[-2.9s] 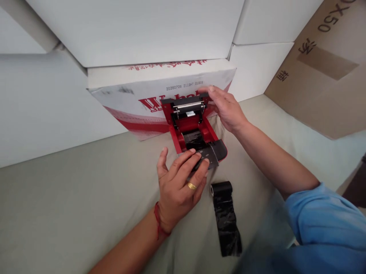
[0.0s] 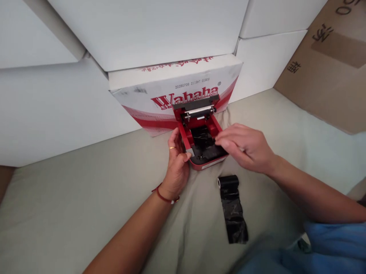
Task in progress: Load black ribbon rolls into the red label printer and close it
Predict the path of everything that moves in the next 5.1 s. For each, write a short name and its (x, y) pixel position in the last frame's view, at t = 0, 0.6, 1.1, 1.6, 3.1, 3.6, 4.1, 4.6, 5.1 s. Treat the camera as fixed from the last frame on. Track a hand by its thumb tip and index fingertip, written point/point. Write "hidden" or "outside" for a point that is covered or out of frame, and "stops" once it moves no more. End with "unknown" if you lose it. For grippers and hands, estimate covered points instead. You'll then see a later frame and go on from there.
black ribbon roll: (201, 135) (201, 135) (200, 135) (262, 141) (262, 156) stops
black ribbon roll: (228, 183) (228, 183) (228, 183) (228, 183) (229, 160) (201, 132) stops
left hand: (189, 150)/(179, 127) (192, 152)/(180, 129) (192, 152)/(181, 128) (192, 151)/(182, 129) (176, 146)/(178, 145) (180, 147)/(183, 147) (203, 162)/(210, 149) (204, 163)/(211, 154) (208, 161)/(220, 151)
right hand: (220, 142)/(213, 148) (204, 128)/(198, 130) (205, 134)/(201, 132) (249, 126)/(240, 121) (230, 162)/(211, 157) (203, 129)/(196, 128) (198, 128)/(195, 130) (224, 72)/(221, 85) (211, 82)/(198, 90)

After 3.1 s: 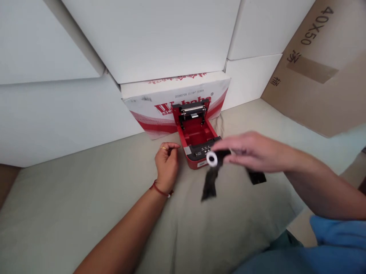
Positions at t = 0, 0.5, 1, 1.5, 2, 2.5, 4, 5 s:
red and black label printer: (197, 135) (197, 135) (197, 135) (196, 132) (196, 134) (198, 135) (202, 167) (202, 174)
black ribbon roll: (219, 158) (196, 136) stops
left hand: (173, 149)/(175, 148) (177, 150)/(180, 149) (197, 160)/(203, 149) (198, 162)/(204, 153) (202, 160)/(212, 151) (203, 161)/(211, 155) (171, 169)/(179, 153) (174, 189)/(166, 166)
right hand: (219, 158)/(203, 156) (197, 133)/(192, 133) (193, 133)/(190, 134) (213, 88)/(211, 97) (202, 95)/(193, 101) (205, 104)/(197, 114) (222, 158)/(207, 143) (237, 177)/(228, 148)

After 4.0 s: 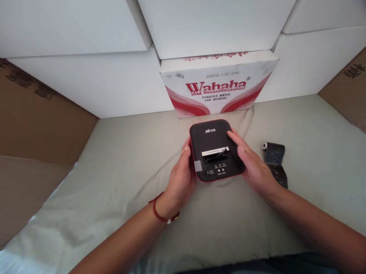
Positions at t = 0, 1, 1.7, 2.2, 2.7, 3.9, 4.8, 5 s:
red and black label printer: (215, 150) (212, 154) (210, 146) (212, 146) (212, 144) (213, 144) (203, 144) (204, 143)
black ribbon roll: (274, 151) (274, 151) (274, 151) (274, 151) (274, 151) (287, 166) (212, 146) (214, 146)
black ribbon roll: (218, 120) (218, 120) (218, 120) (215, 146) (240, 158) (237, 194) stops
left hand: (186, 143)/(198, 132) (185, 162)/(184, 140) (200, 165)/(191, 139) (201, 164)/(193, 143) (202, 163)/(194, 142) (201, 162)/(195, 141) (219, 188)/(231, 177) (218, 186)/(231, 175)
right hand: (239, 148)/(228, 128) (250, 171)/(249, 134) (236, 183)/(224, 177) (220, 139)/(212, 141) (237, 170)/(227, 155) (290, 171)/(285, 161) (217, 139)/(217, 136) (218, 135)/(215, 133)

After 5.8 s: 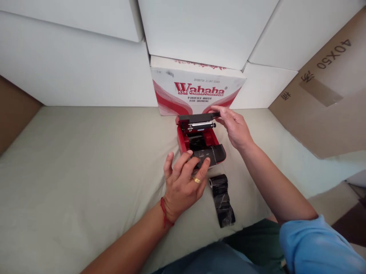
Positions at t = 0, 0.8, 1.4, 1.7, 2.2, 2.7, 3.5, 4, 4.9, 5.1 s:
black ribbon roll: (197, 142) (197, 142) (197, 142) (197, 142) (197, 142) (199, 141) (237, 164) (226, 178) stops
black ribbon roll: (218, 183) (218, 183) (218, 183) (218, 183) (218, 183) (218, 183) (218, 183) (219, 186) (197, 134) (197, 134)
left hand: (202, 171)/(209, 161) (201, 171)/(208, 159) (182, 154)/(173, 132) (182, 152)/(167, 128) (186, 153)/(176, 133) (188, 153)/(179, 133) stops
right hand: (219, 108)/(208, 109) (219, 151)/(208, 145) (224, 165)/(207, 156) (221, 167)/(206, 158) (209, 139)/(201, 143) (197, 143)/(198, 141) (237, 157)/(231, 155) (224, 190)/(214, 183) (201, 135)/(194, 132) (199, 135)/(193, 131)

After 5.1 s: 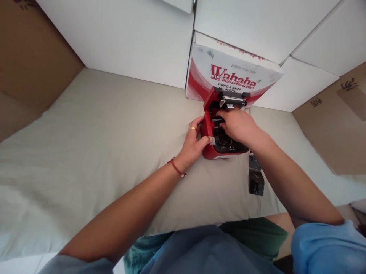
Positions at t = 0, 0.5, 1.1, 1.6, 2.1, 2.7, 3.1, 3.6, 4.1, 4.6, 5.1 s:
black ribbon roll: (219, 122) (220, 124) (220, 129) (220, 129) (220, 129) (220, 129) (220, 129) (220, 129) (220, 128) (251, 131) (224, 171)
left hand: (209, 139)/(205, 118) (210, 139)/(204, 117) (208, 136)/(204, 119) (222, 160)/(242, 149) (221, 157)/(240, 155) (217, 150)/(230, 136) (210, 140)/(203, 111) (214, 142)/(206, 111) stops
right hand: (222, 123)/(215, 119) (221, 125)/(215, 121) (234, 147)/(223, 144) (254, 139)/(239, 131) (252, 94)/(231, 96) (238, 141)/(227, 134) (238, 143)/(229, 135) (240, 157)/(234, 150) (222, 123)/(218, 126) (255, 136)/(241, 126) (237, 166)/(230, 162)

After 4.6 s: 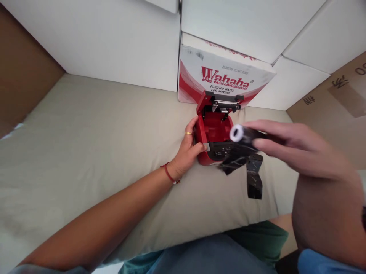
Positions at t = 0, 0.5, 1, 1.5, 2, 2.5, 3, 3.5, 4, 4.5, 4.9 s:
black ribbon roll: (255, 164) (255, 164) (254, 160) (230, 131) (214, 132) (215, 133) stops
black ribbon roll: (246, 136) (221, 176) stops
left hand: (207, 145)/(199, 116) (208, 147)/(199, 117) (204, 145)/(202, 114) (205, 145)/(202, 115) (218, 161)/(227, 149) (222, 162)/(231, 155) (220, 161)/(231, 156) (214, 156)/(224, 137) (204, 143)/(201, 111) (205, 145)/(199, 114) (204, 145)/(200, 114)
right hand: (250, 142)/(235, 131) (234, 171)/(227, 167) (251, 159)/(244, 154) (230, 133)/(222, 132) (212, 126)/(208, 123) (254, 88)/(245, 95) (247, 100)/(230, 104) (234, 142)/(224, 135) (237, 162)/(227, 150) (239, 142)/(226, 140) (217, 132)/(211, 129)

